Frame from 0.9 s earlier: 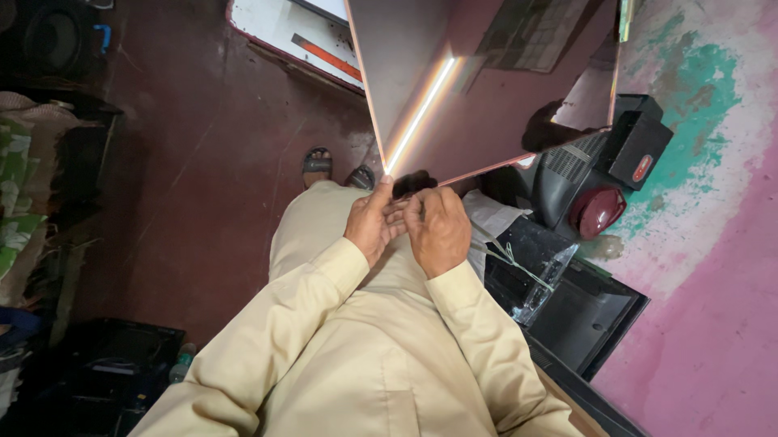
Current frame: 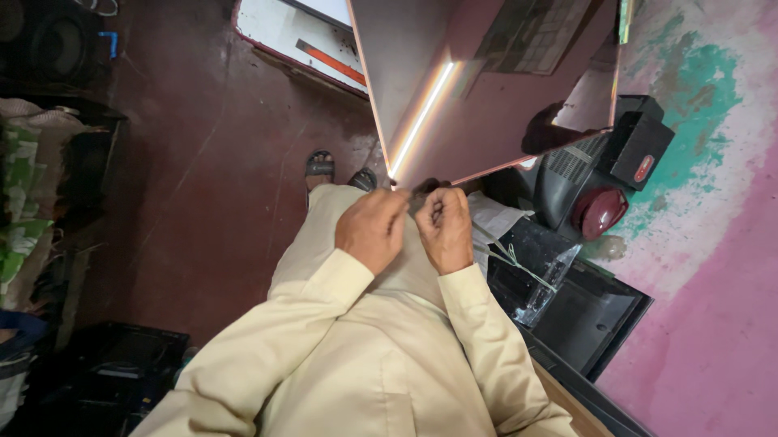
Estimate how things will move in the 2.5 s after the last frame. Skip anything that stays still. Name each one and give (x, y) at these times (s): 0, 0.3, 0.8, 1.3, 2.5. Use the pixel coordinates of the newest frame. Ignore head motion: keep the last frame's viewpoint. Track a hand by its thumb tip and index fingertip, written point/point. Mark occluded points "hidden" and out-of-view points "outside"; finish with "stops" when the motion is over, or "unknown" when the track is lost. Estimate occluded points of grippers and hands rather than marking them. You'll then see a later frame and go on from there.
left hand: (401, 212)/(406, 197) (412, 211)/(422, 192) (411, 200)/(420, 197) (424, 195)/(431, 194) (412, 216)/(421, 217)

